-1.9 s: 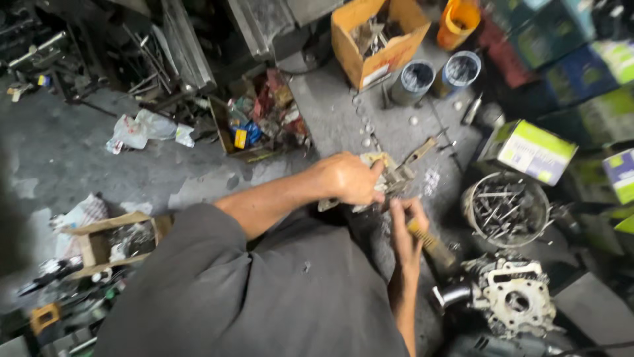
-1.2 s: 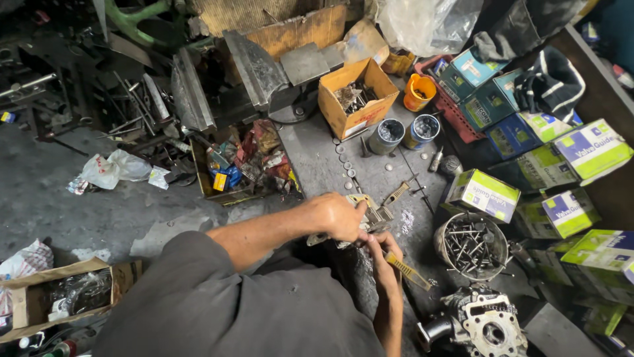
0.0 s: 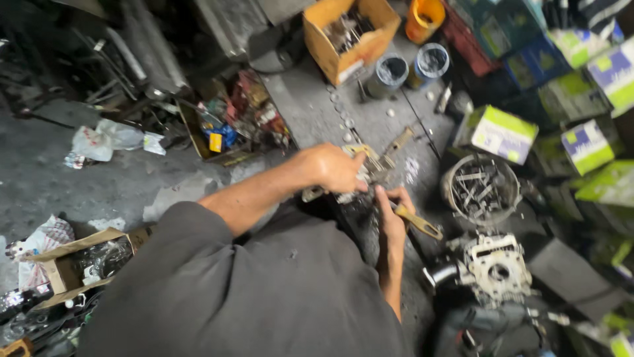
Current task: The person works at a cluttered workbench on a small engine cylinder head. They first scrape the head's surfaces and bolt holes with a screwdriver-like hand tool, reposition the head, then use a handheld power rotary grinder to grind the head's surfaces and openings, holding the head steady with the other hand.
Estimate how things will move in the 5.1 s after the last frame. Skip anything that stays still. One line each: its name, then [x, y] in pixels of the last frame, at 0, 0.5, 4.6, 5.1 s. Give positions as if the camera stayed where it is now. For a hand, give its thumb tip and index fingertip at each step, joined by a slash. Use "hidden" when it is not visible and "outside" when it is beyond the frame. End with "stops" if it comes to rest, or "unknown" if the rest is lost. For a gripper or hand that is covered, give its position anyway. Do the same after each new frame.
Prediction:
yellow-handled scraper file: [408, 216] [393, 225] stops
right hand: [379, 189]/[382, 199] [369, 197]/[374, 211] [375, 201]/[378, 207] [375, 201]/[379, 209]

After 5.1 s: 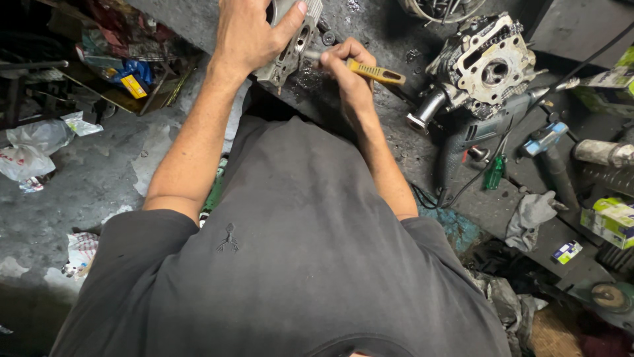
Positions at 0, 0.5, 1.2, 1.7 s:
yellow-handled scraper file: [361, 68] [357, 73] [361, 58] [363, 55]
right hand: [326, 56]/[334, 63] [324, 56]/[333, 64] [327, 42]/[334, 48] [326, 38]/[330, 36]

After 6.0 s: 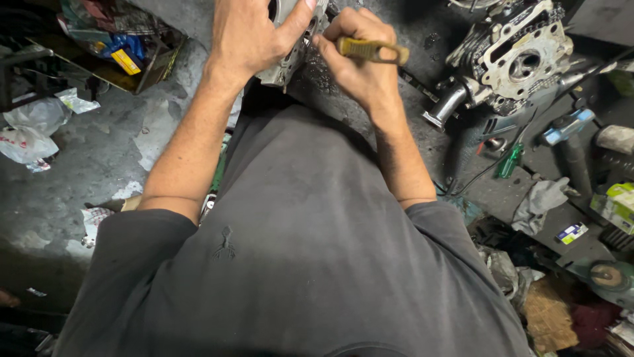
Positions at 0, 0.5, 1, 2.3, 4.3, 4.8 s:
small silver finned cylinder head: hidden [298, 35] [272, 13] [327, 21] hidden hidden
yellow-handled scraper file: [357, 48] [372, 63] [401, 85] [382, 84] [396, 70] [394, 69]
right hand: [316, 41]/[332, 45] [330, 56]/[343, 61] [371, 59]/[379, 50] [366, 60]/[370, 56] [373, 56]/[371, 51] [373, 53]/[372, 47]

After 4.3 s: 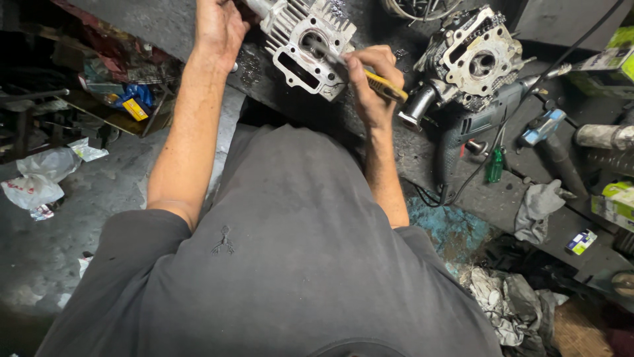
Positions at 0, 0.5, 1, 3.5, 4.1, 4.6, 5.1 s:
small silver finned cylinder head: hidden hidden hidden [266, 66] [231, 64] [261, 63] [277, 81]
yellow-handled scraper file: [369, 75] [367, 75] [354, 86] [354, 130] outside outside outside
right hand: [346, 64]/[345, 61] [346, 62]/[345, 58] [332, 63]/[339, 59] [339, 128]/[356, 108] outside [510, 152]/[551, 154] [493, 173]/[526, 163]

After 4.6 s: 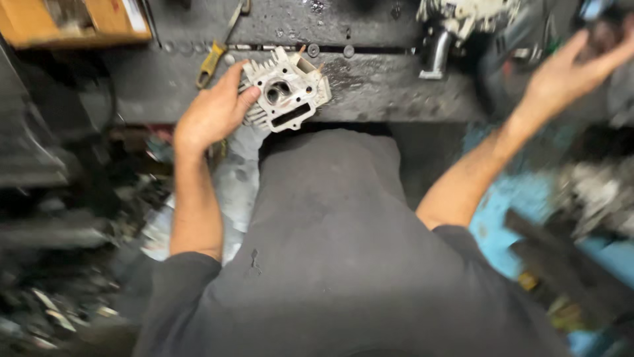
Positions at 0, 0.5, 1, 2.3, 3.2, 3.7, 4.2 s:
small silver finned cylinder head: [283, 91] [300, 95] [308, 105] [353, 72] stops
green-handled screwdriver: hidden [563, 49] outside [407, 58] [356, 65] [406, 44] [394, 66]
left hand: [257, 90]/[242, 62] [284, 114]/[262, 104] [314, 125]/[274, 118] [352, 112]/[302, 80] [351, 117]/[304, 86] stops
right hand: [574, 43]/[630, 23] [561, 69]/[602, 39] outside [483, 47]/[428, 50] [331, 85]/[347, 82] outside/[430, 16] [403, 41]/[420, 60]

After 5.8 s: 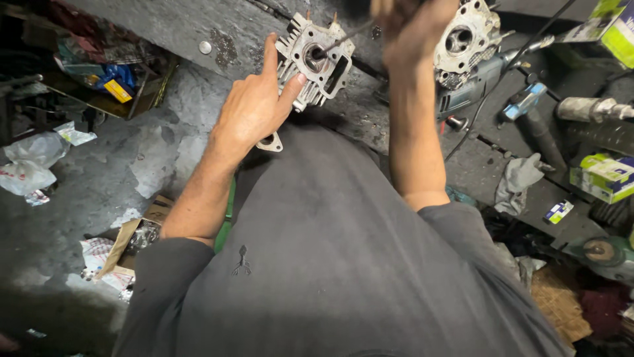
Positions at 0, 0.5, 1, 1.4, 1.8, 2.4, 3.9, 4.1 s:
small silver finned cylinder head: [314, 61] [315, 61] [311, 62] [313, 62] [315, 62] [319, 57] [325, 53] [324, 52]
green-handled screwdriver: hidden [342, 33] [363, 3] [368, 79] [369, 67] [358, 79] [334, 113] [331, 92]
left hand: [301, 79]/[262, 33] [296, 69]/[264, 27] [292, 73]/[260, 30] [291, 73]/[255, 34] [296, 74]/[256, 34] [307, 65]/[259, 30] [313, 55]/[288, 10] [312, 57]/[287, 13]

